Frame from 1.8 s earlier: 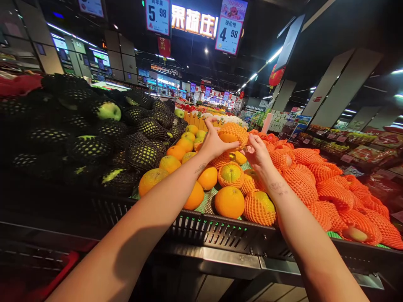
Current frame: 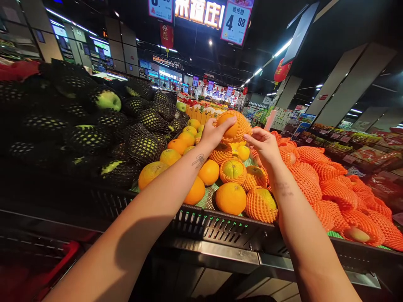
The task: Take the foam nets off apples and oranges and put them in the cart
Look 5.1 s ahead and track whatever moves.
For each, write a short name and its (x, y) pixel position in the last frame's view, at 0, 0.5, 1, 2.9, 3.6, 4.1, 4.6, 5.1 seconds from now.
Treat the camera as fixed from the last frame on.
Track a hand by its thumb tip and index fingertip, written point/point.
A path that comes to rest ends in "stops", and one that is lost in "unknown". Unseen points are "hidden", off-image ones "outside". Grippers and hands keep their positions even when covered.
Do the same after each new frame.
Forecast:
orange with yellowish skin: (231, 126) (241, 138) (247, 137) (253, 147) (250, 155) (248, 160) stops
orange foam net: (239, 128) (242, 133) (244, 140) (251, 150) (249, 157) (248, 162) stops
orange foam net: hidden hidden hidden hidden hidden (234, 124) (235, 143) (238, 140)
right hand: (241, 137)/(248, 134) (235, 141)/(241, 131) (250, 129)/(241, 133) (243, 146)/(262, 140) unknown

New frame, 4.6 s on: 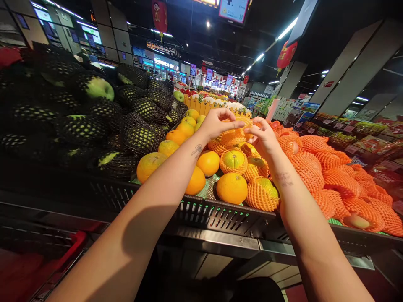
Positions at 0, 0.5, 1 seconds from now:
orange foam net: (236, 132) (239, 128) (251, 120)
left hand: (243, 125)/(233, 123) (234, 120)/(231, 118) (241, 140)/(239, 137)
right hand: (243, 130)/(252, 123) (252, 126)/(265, 126) (256, 117)/(262, 127)

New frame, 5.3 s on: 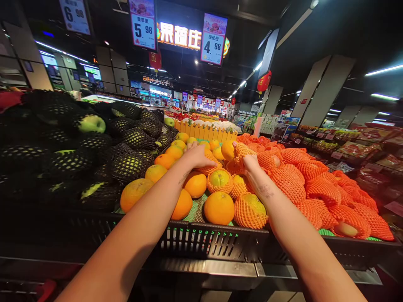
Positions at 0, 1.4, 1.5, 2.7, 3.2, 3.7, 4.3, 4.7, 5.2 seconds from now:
orange foam net: (243, 153) (230, 145) (225, 137) (231, 149) (229, 151) (226, 149) (227, 147) (225, 148) (229, 146)
orange: hidden (211, 138) (203, 134) (220, 139) (225, 151) (224, 149) (227, 147) (226, 147) (231, 145)
left hand: (219, 164)/(207, 147) (219, 142)/(210, 134) (212, 135)/(199, 132) (219, 141)/(218, 141) (219, 144)/(221, 145) (220, 142)/(214, 142) (214, 136)/(212, 140) (221, 136)/(217, 140) (225, 146)/(220, 134)
right hand: (231, 142)/(235, 146) (224, 144)/(228, 141) (228, 141)/(232, 141) (235, 136)/(232, 138) (231, 137)/(229, 144) (227, 145)/(223, 143) (223, 152)/(224, 140) (224, 152)/(224, 140) (236, 136)/(227, 140)

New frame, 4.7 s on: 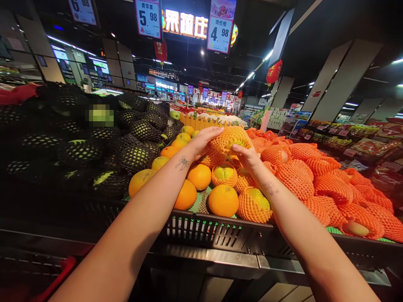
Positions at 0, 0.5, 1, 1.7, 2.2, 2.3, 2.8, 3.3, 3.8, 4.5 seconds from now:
orange foam net: (231, 140) (235, 138) (225, 133) (217, 143) (212, 145) stops
orange: (232, 139) (237, 137) (225, 130) (217, 143) (212, 145) stops
orange in foam net: (213, 157) (213, 157) (213, 157) (213, 157) (212, 157) (208, 154) (191, 138) stops
left hand: (227, 129)/(223, 133) (231, 139)/(226, 127) (231, 146)/(225, 124) (216, 143)/(217, 137) (215, 158)/(211, 148) (217, 155)/(211, 146) (199, 141)/(184, 130) (197, 148)/(179, 132) (200, 144)/(182, 133) (202, 138)/(197, 132)
right hand: (230, 145)/(230, 132) (242, 128)/(233, 133) (243, 125)/(230, 129) (249, 125)/(242, 130) (248, 125)/(241, 131) (249, 124)/(242, 131) (249, 125)/(243, 133) (234, 139)/(238, 142) (234, 168)/(227, 160) (235, 161)/(240, 153)

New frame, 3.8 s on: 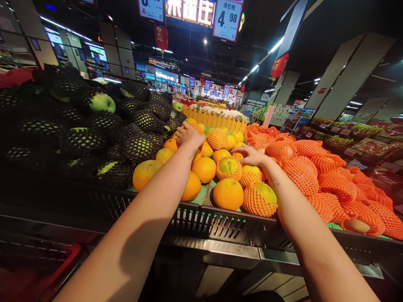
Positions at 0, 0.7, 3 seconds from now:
orange with yellowish skin: (242, 154) (244, 153) (245, 137)
left hand: (204, 138)/(186, 126) (207, 130)/(202, 125) (224, 156)/(232, 145)
right hand: (238, 163)/(231, 154) (239, 156)/(244, 148) (243, 135)/(250, 141)

